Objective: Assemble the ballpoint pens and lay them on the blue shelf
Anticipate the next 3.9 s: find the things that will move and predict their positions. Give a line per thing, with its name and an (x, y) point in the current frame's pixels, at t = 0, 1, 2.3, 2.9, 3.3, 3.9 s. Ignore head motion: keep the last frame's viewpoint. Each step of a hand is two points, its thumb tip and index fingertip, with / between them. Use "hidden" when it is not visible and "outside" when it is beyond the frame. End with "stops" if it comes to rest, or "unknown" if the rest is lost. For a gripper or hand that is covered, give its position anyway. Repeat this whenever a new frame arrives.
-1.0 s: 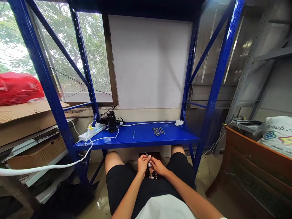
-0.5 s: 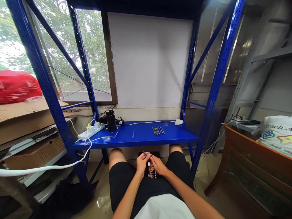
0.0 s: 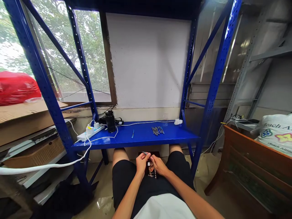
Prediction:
grey ballpoint pen: (147, 155) (150, 150) (143, 146) (145, 149) (140, 152) (144, 152)
left hand: (151, 154)/(150, 154) (152, 151)/(150, 149) (141, 147)/(141, 145) (144, 150)/(144, 148) (135, 153)/(135, 150) (145, 154)/(145, 152)
right hand: (151, 158)/(151, 162) (153, 155)/(152, 154) (156, 151)/(153, 149) (154, 153)/(151, 151) (153, 155)/(152, 152) (151, 158)/(150, 157)

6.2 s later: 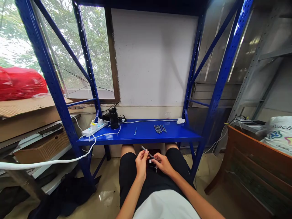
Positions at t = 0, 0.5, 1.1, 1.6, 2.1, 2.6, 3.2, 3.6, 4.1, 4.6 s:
right hand: (152, 160)/(153, 160) (155, 157)/(156, 158) (156, 155)/(156, 161) (156, 156)/(156, 161) (154, 159)/(155, 159) (154, 159)/(155, 160) (155, 158)/(155, 162) (155, 157)/(155, 161) (155, 156)/(156, 164) (150, 171)/(152, 171)

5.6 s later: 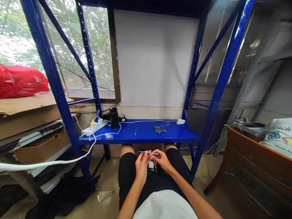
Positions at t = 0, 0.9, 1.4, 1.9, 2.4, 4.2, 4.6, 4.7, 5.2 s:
grey ballpoint pen: (151, 153) (157, 149) (170, 138) (166, 143) (146, 150) (138, 131) stops
left hand: (147, 153)/(148, 152) (156, 159)/(154, 153) (153, 158)/(153, 159) (153, 157)/(152, 151) (141, 147)/(142, 148) (147, 153)/(149, 155) stops
right hand: (151, 157)/(152, 155) (164, 142)/(162, 145) (178, 130)/(177, 137) (174, 134)/(172, 144) (149, 149)/(149, 150) (152, 168)/(153, 165) (151, 167)/(152, 164) (152, 168)/(153, 165) (156, 147)/(153, 147)

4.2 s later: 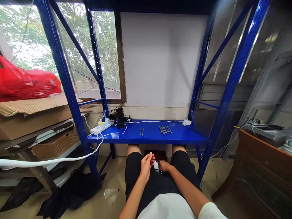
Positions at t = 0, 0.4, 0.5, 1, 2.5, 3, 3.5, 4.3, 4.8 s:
grey ballpoint pen: hidden hidden hidden hidden (158, 129) (160, 134) (157, 155) (157, 153) (158, 152)
left hand: (152, 153)/(154, 156) (152, 152)/(154, 154) (152, 152)/(154, 154) (151, 152)/(153, 154) (161, 162)/(160, 160) (158, 159)/(160, 158) (154, 150)/(154, 148) (155, 150)/(155, 150) (157, 149)/(155, 149)
right hand: (157, 169)/(158, 166) (156, 168)/(157, 165) (157, 169)/(158, 166) (161, 148)/(158, 148) (163, 129)/(163, 130) (163, 138)/(162, 140) (160, 154)/(160, 159) stops

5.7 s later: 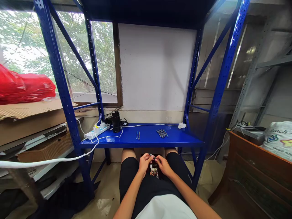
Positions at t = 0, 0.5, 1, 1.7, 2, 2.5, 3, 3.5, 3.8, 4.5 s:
left hand: (154, 156)/(153, 157) (154, 156)/(152, 158) (155, 156)/(154, 157) (155, 155)/(153, 157) (155, 155)/(152, 158) (150, 152)/(149, 155) (145, 150)/(146, 153) (155, 156)/(154, 155) stops

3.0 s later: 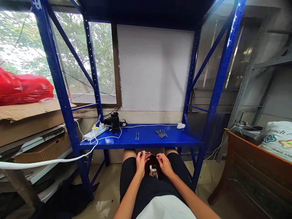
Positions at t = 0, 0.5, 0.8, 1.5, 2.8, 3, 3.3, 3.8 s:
left hand: (145, 151)/(145, 153) (154, 156)/(153, 156) (152, 155)/(151, 154) (153, 156)/(153, 155) (151, 152)/(153, 150) (152, 152)/(153, 149) (152, 152)/(152, 151) (151, 155)/(151, 156)

